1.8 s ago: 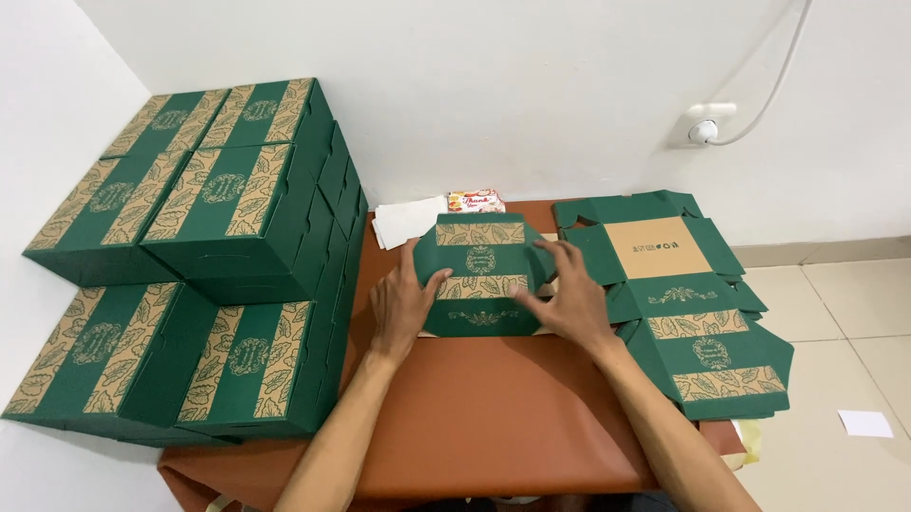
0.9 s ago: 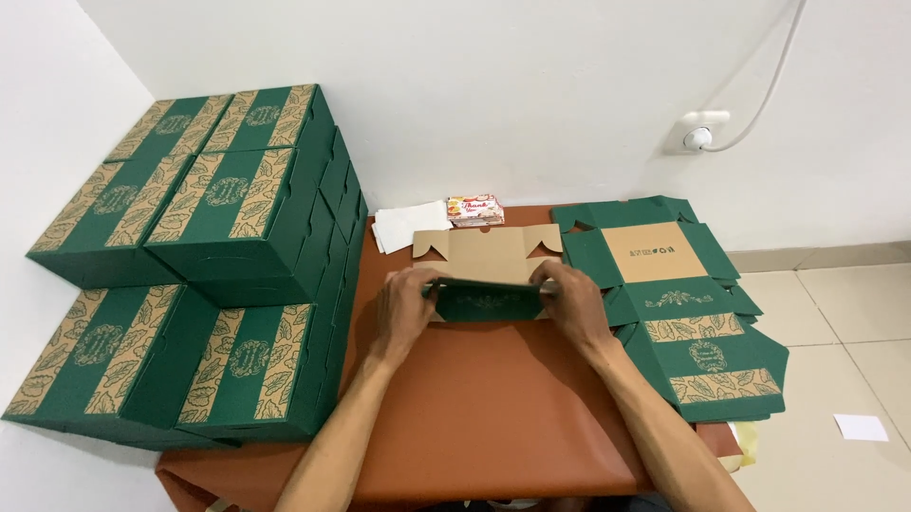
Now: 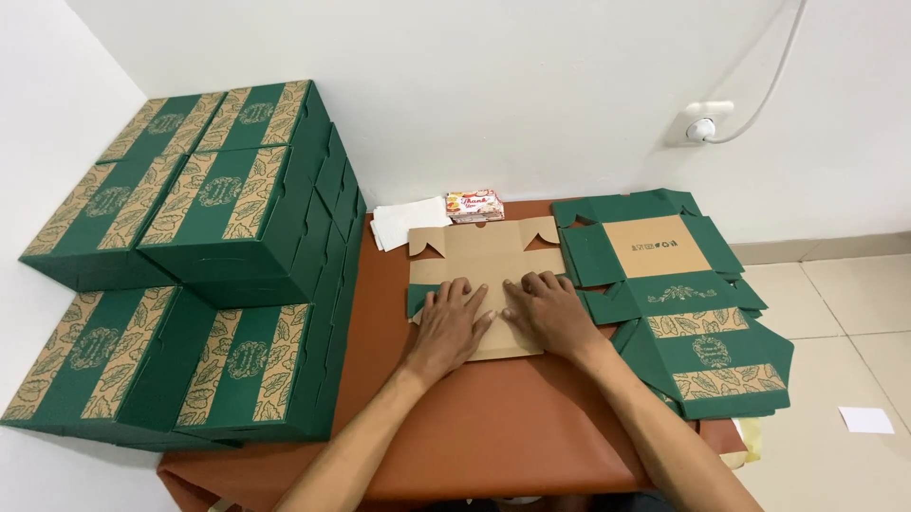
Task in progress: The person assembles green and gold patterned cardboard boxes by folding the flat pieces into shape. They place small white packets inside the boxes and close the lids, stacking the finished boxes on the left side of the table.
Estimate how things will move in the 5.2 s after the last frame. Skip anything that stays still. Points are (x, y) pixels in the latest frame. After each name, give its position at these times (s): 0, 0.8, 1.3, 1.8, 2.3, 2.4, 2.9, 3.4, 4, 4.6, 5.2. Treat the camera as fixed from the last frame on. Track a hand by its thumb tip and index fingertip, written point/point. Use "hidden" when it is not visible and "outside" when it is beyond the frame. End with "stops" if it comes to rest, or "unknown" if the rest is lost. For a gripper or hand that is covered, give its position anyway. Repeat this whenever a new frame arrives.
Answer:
green and gold folding cardboard box: (487, 289) (478, 306) (468, 319) (474, 327) (470, 327) (471, 327) (477, 325) (477, 315) stops
left hand: (494, 311)/(486, 291) (486, 310)/(472, 314) (479, 330)/(463, 309) (469, 326)/(479, 307) (449, 323)/(482, 299) (454, 324)/(492, 299) (473, 285)/(483, 266) (506, 347)/(506, 308) (453, 301)/(446, 304) (431, 266)/(424, 287) (434, 294)/(435, 290)
right hand: (509, 312)/(505, 288) (486, 305)/(488, 297) (488, 310)/(497, 306) (493, 320)/(497, 317) (506, 313)/(509, 304) (509, 312)/(510, 310) (522, 287)/(511, 278) (530, 290)/(526, 276) (504, 320)/(494, 305) (500, 338)/(494, 307) (482, 341)/(473, 320)

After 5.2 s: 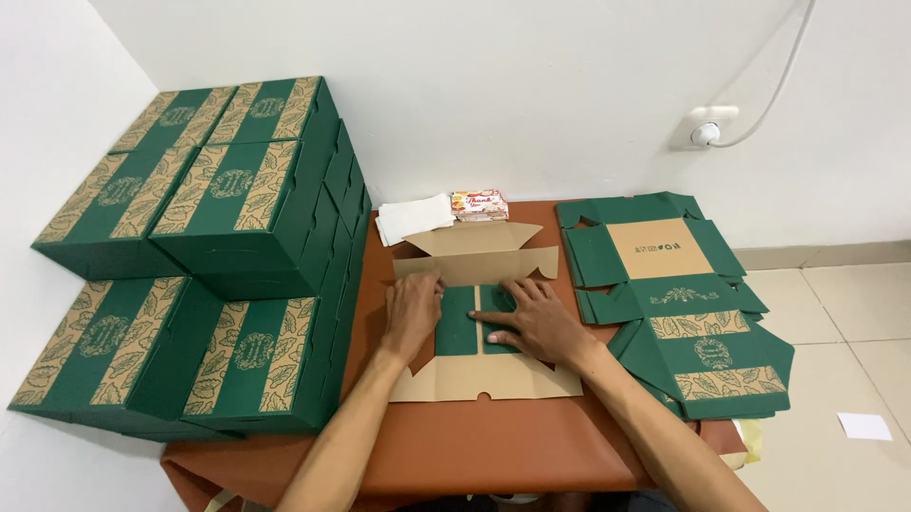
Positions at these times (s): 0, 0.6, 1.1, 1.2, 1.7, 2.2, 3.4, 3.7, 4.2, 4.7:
green and gold folding cardboard box: (478, 310) (479, 309) (479, 310) (478, 310) (479, 312) (478, 310) (480, 307) (484, 291) stops
left hand: (438, 291)/(439, 287) (438, 348)/(440, 344) (423, 327)/(438, 324) (403, 340)/(419, 333) (398, 369)/(420, 311) (431, 363)/(418, 309) (449, 401)/(478, 363) (462, 335)/(457, 310) (422, 298)/(401, 301) (437, 301)/(435, 284)
right hand: (486, 338)/(477, 318) (501, 358)/(490, 303) (511, 300)/(526, 304) (527, 301)/(539, 305) (584, 356)/(547, 314) (520, 377)/(533, 322) (540, 398)/(505, 351) (537, 347)/(537, 324) (538, 293)/(538, 285) (500, 318)/(505, 296)

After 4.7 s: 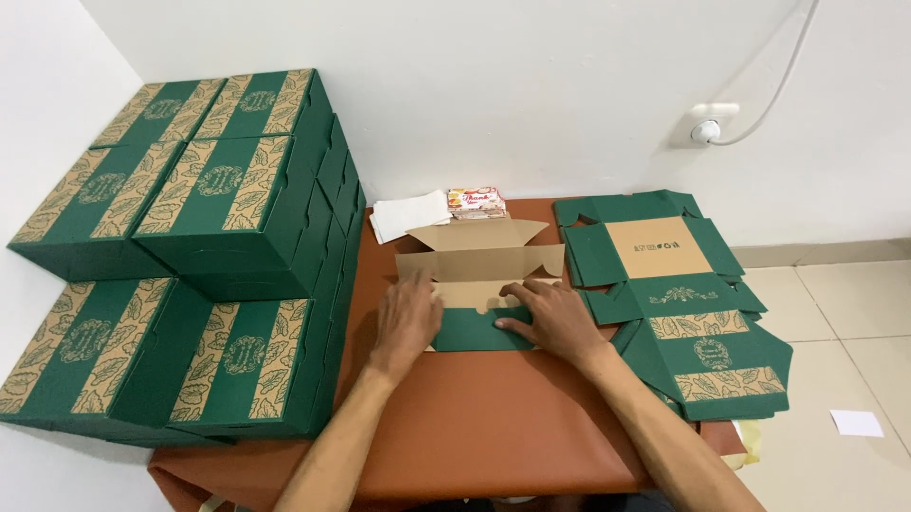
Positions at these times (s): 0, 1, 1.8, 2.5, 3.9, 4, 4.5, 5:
green and gold folding cardboard box: (478, 287) (478, 307) (521, 297) (532, 290) (539, 277) stops
left hand: (434, 302)/(431, 284) (467, 379)/(484, 337) (438, 331)/(455, 323) (436, 356)/(454, 324) (476, 320)/(474, 296) (477, 326)/(477, 299) (483, 334)/(486, 308) (482, 334)/(485, 322)
right hand: (499, 320)/(503, 296) (520, 279)/(524, 266) (584, 247)/(590, 241) (534, 364)/(518, 332) (509, 308)/(498, 305) (505, 312)/(495, 310) (495, 320)/(487, 304) (595, 363)/(539, 311)

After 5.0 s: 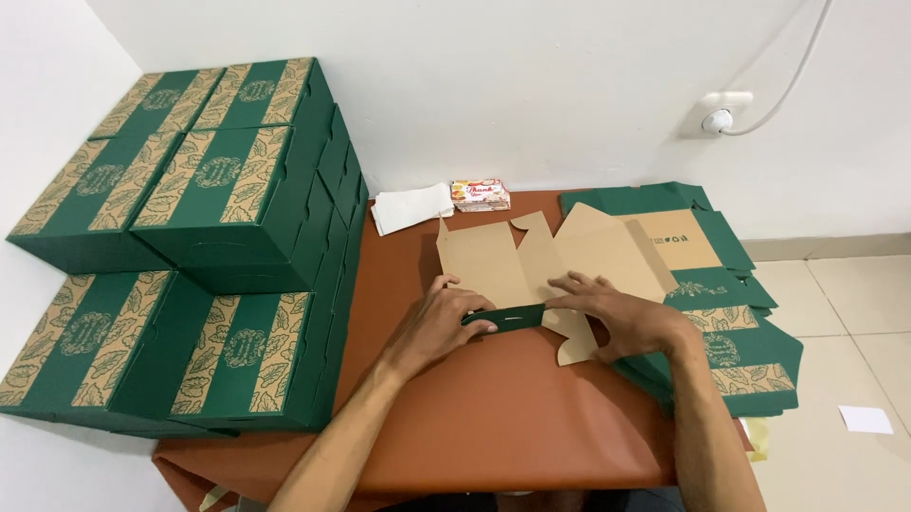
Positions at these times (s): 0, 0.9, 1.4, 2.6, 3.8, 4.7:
green and gold folding cardboard box: (539, 274) (539, 270) (522, 270) (515, 268) (476, 304) (472, 278)
right hand: (600, 360)/(543, 307) (552, 309)/(533, 300) (518, 313)/(522, 309) (504, 323)/(507, 316) (548, 298)/(522, 254) (559, 257)/(549, 308)

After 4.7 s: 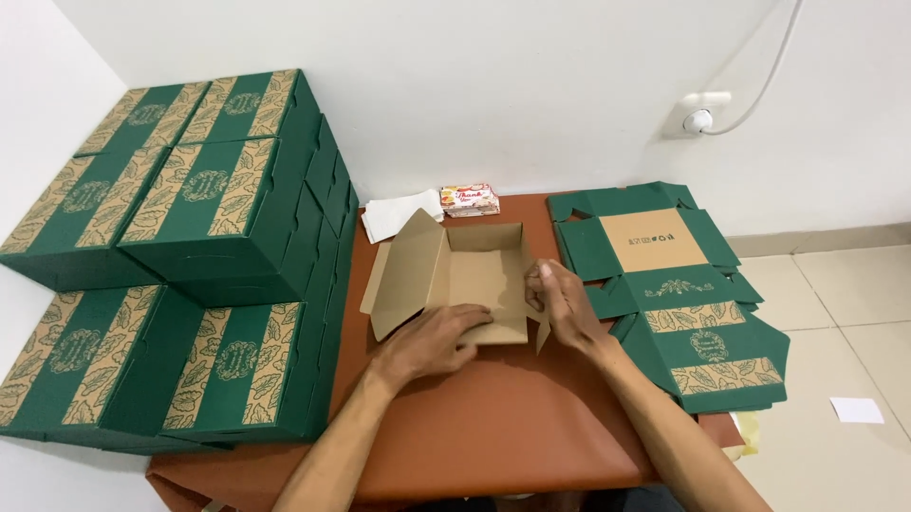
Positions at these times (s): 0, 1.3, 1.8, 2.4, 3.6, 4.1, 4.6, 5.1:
green and gold folding cardboard box: (461, 282) (459, 275) (463, 273) (463, 271) (476, 293) (488, 317) (489, 278) (490, 280)
left hand: (477, 345)/(492, 322) (473, 311)/(473, 279) (424, 309)/(467, 302) (462, 300)/(452, 308) (484, 314)/(468, 327) (429, 274)/(415, 265) (417, 263)/(429, 242) (437, 279)/(445, 245)
right hand: (546, 259)/(538, 309) (501, 301)/(502, 283) (508, 302)/(518, 289) (504, 294)/(506, 292) (532, 269)/(523, 270) (540, 253)/(542, 239) (553, 250)/(553, 247) (545, 267)/(532, 239)

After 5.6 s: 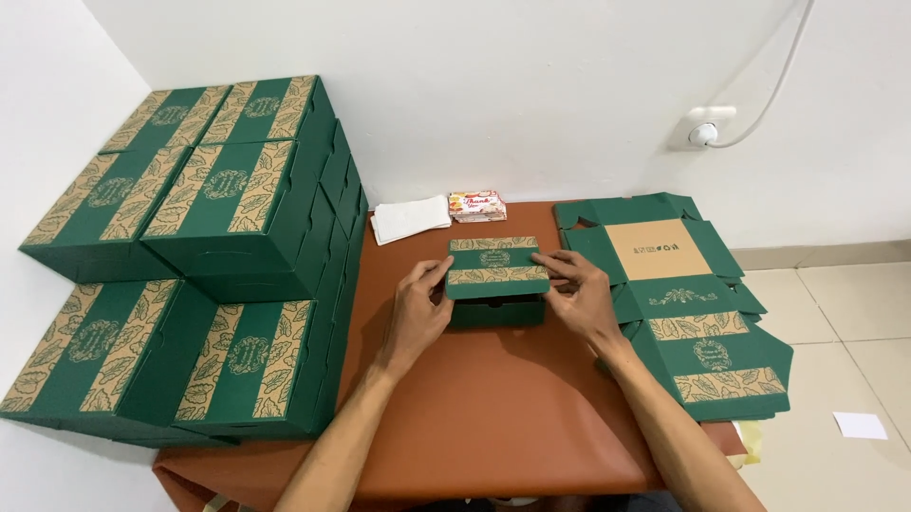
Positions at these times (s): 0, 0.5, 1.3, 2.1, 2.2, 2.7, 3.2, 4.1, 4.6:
green and gold folding cardboard box: (497, 280) (494, 274) (494, 275) (489, 280) (486, 275) (235, 373) (233, 340) (225, 341) (225, 341)
left hand: (447, 289)/(453, 257) (475, 302)/(472, 264) (469, 312)/(477, 281) (488, 320)/(452, 251) (489, 312)/(445, 249) (304, 409)/(149, 413) (311, 358)/(235, 371) (491, 319)/(482, 262) (485, 308)/(473, 278)
right hand: (545, 281)/(536, 252) (513, 293)/(511, 263) (509, 308)/(499, 283) (521, 284)/(506, 272) (547, 274)/(530, 241) (531, 279)/(531, 245) (526, 284)/(530, 251) (570, 272)/(588, 262) (575, 263)/(604, 249)

